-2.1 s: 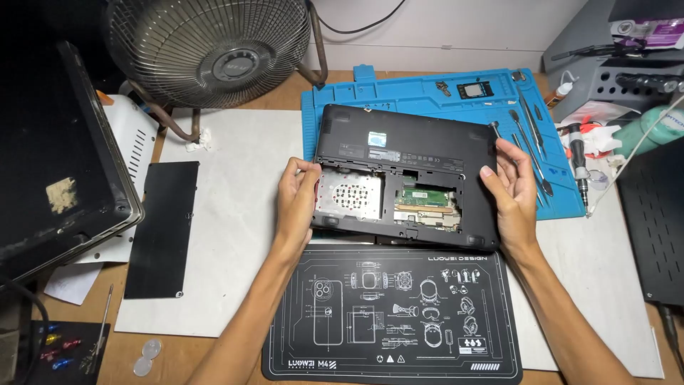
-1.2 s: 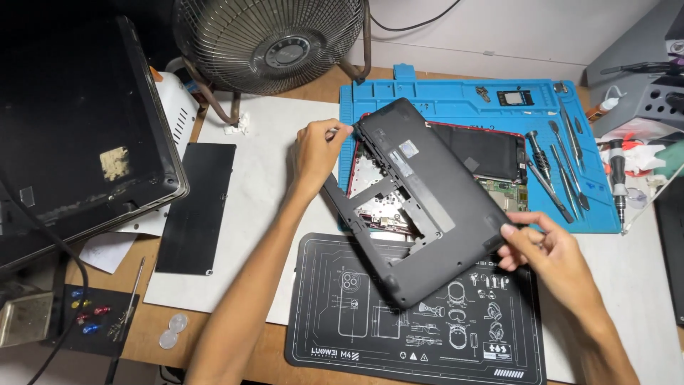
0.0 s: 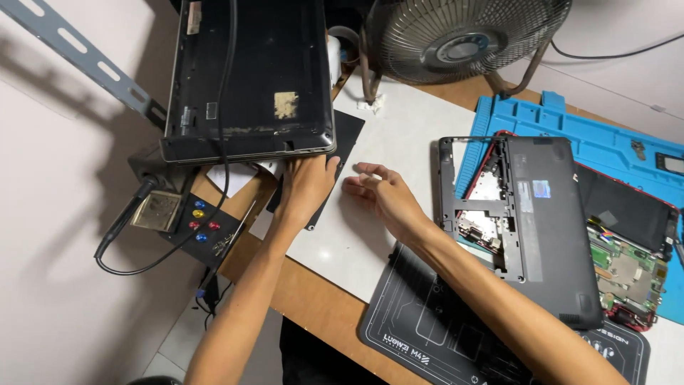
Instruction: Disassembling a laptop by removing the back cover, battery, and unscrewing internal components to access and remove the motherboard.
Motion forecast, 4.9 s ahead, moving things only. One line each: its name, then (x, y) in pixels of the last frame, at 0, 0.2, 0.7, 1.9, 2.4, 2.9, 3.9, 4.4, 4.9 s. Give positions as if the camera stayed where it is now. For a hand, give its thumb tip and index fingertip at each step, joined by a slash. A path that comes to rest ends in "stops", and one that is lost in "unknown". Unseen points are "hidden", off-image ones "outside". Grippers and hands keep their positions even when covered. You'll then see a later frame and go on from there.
black laptop bottom cover: (524, 222) (524, 222) (524, 222) (528, 232) (529, 231) (528, 229) (526, 229) (524, 232) (535, 231)
black rectangular access panel: (327, 166) (331, 170) (389, 178) (479, 208) (481, 207) (482, 205) (494, 208) (492, 209) (504, 207)
left hand: (336, 159)/(329, 149) (335, 155)/(330, 146) (379, 157)/(386, 147) (460, 199)/(453, 172) (462, 199)/(458, 170) (464, 196)/(457, 168) (463, 213)/(453, 179) (456, 225)/(439, 196) (503, 277)/(451, 185)
right hand: (359, 177)/(356, 167) (348, 179)/(350, 167) (394, 171)/(400, 150) (536, 218)/(554, 191) (536, 219)/(555, 191) (535, 218)/(554, 192) (519, 226)/(552, 191) (524, 225)/(554, 192) (531, 221)/(561, 189)

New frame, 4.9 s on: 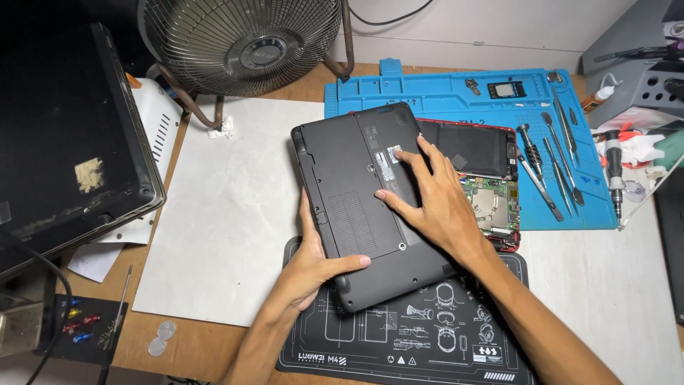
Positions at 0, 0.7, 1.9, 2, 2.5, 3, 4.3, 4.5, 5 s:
black laptop bottom cover: (382, 206) (382, 204) (413, 173) (417, 172) (416, 175) (418, 171) (421, 208) (422, 214) (420, 218)
black rectangular access panel: (352, 192) (352, 189) (383, 152) (388, 150) (390, 154) (393, 150) (388, 200) (390, 207) (388, 210)
left hand: (366, 262)/(304, 188) (362, 255)/(303, 184) (377, 231)/(357, 179) (370, 230)/(357, 184) (348, 227)/(351, 199) (357, 183)/(355, 177) (362, 122)/(363, 130) (371, 126)/(372, 136) (377, 137)/(373, 144)
right hand: (379, 197)/(397, 156) (373, 224)/(393, 154) (469, 140)/(479, 112) (472, 139)/(479, 112) (471, 140)/(476, 115) (476, 135)/(481, 112) (457, 155)/(455, 124) (453, 159)/(451, 123) (449, 162)/(447, 126)

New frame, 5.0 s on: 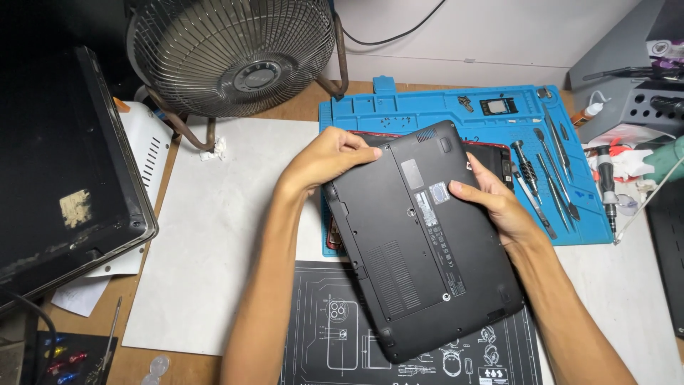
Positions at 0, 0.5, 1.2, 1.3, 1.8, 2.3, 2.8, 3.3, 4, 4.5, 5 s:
black laptop bottom cover: (421, 240) (424, 223) (426, 222) (426, 221) (426, 207) (427, 195) (429, 197) (423, 218) (422, 215) stops
black rectangular access panel: (388, 232) (395, 207) (395, 206) (396, 206) (398, 186) (402, 174) (403, 176) (396, 201) (392, 199) (394, 198) (394, 192)
left hand: (374, 159)/(370, 165) (353, 138)/(357, 130) (352, 141)/(356, 135) (352, 141)/(356, 135) (372, 144)/(368, 139) (372, 147)/(368, 137) (379, 131)/(366, 121) (355, 128)/(359, 125) (354, 124)/(358, 125) (355, 123)/(359, 124) (361, 136)/(360, 132)
right hand: (448, 184)/(444, 147) (462, 169)/(459, 138) (463, 169)/(458, 140) (463, 169)/(459, 140) (472, 159)/(474, 133) (482, 157)/(483, 137) (483, 157)/(485, 138) (465, 166)/(465, 135) stops

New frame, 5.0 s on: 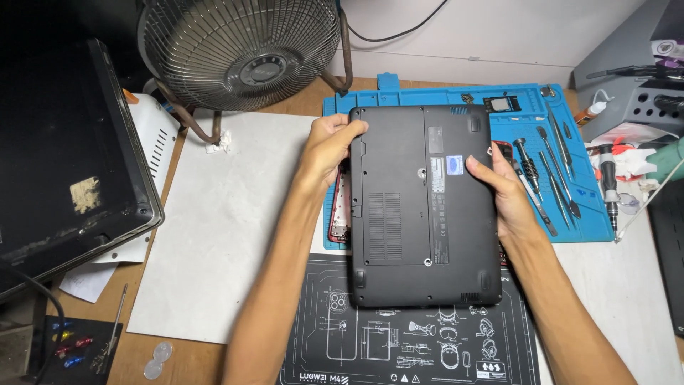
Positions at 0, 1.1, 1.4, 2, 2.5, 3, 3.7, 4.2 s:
black laptop bottom cover: (424, 206) (446, 160) (517, 147) (462, 204) (364, 207) (249, 230) (217, 235) (212, 234)
black rectangular access panel: (395, 186) (433, 133) (523, 131) hidden hidden hidden hidden (186, 237)
left hand: (364, 130)/(363, 126) (386, 158)/(392, 130) (456, 209)/(480, 144) (424, 206)/(443, 201) (287, 212)/(279, 180) (188, 230)/(184, 201) (172, 212)/(181, 217) (318, 209)/(318, 191)
right hand: (466, 158)/(468, 132) (531, 139)/(500, 131) (567, 138)/(523, 116) (520, 157)/(494, 156) (411, 192)/(406, 167) (292, 259)/(304, 215) (259, 260)/(279, 224) (383, 206)/(379, 170)

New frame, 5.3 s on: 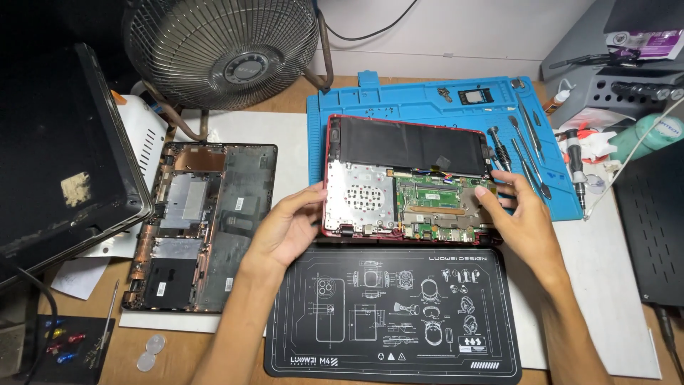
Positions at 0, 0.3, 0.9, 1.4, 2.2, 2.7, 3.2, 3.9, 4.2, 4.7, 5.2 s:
red laptop body with exposed motherboard and battery: (410, 181) (406, 166) (395, 223) (378, 186) (402, 180) stops
black precision screwdriver: (501, 151) (501, 151) (501, 151) (501, 151) (501, 151) (501, 151) (501, 151) (500, 141) (510, 128) (511, 162) (508, 159)
left hand: (327, 195)/(335, 181) (369, 206)/(359, 186) (343, 163)/(347, 150) (413, 127)/(397, 112) (442, 143)/(421, 130) (411, 132)/(432, 117) (430, 133)/(430, 116) (432, 134)/(428, 117) (439, 129)/(438, 114) (510, 123)/(513, 126) (529, 140)/(526, 140)
right hand: (481, 191)/(491, 174) (471, 190)/(488, 173) (459, 201)/(441, 201) (402, 237)/(383, 255) (398, 243)/(390, 246) (402, 236)/(384, 242) (406, 242)/(383, 239) (502, 153)/(508, 140) (513, 143)/(516, 128) (500, 166)/(511, 152) (491, 167)/(499, 157)

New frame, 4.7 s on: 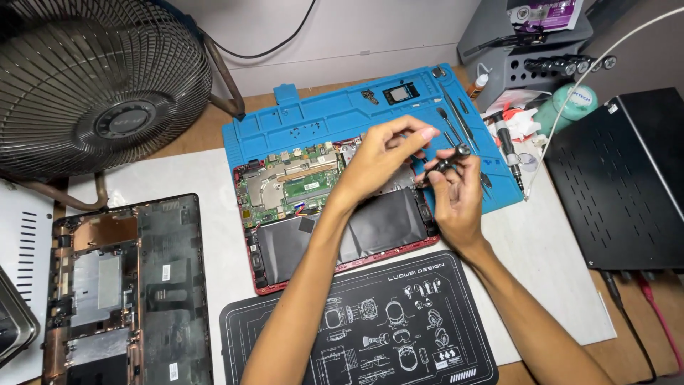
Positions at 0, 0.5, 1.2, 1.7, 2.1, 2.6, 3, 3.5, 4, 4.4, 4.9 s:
black precision screwdriver: (444, 165) (439, 165) (430, 171) (427, 170) (423, 172) (424, 170) (425, 174) (425, 172) (427, 175) (422, 179) (419, 178)
left hand: (431, 134)/(436, 133) (453, 150)/(452, 146) (450, 156)/(453, 151) (443, 154)/(445, 145) (443, 156)/(447, 149) (437, 155)/(438, 151) (447, 162)/(436, 149) (445, 157)/(443, 145) (449, 164)/(439, 151) (451, 166)/(442, 148) (445, 164)/(438, 145)
right hand: (434, 172)/(441, 156) (425, 174)/(431, 162) (415, 177)/(440, 168) (415, 176)/(428, 169) (420, 178)/(436, 165) (421, 175)/(445, 162) (422, 174)/(440, 171) (419, 174)/(436, 167) (420, 176)/(440, 169) (411, 185)/(431, 163) (406, 188)/(427, 165)

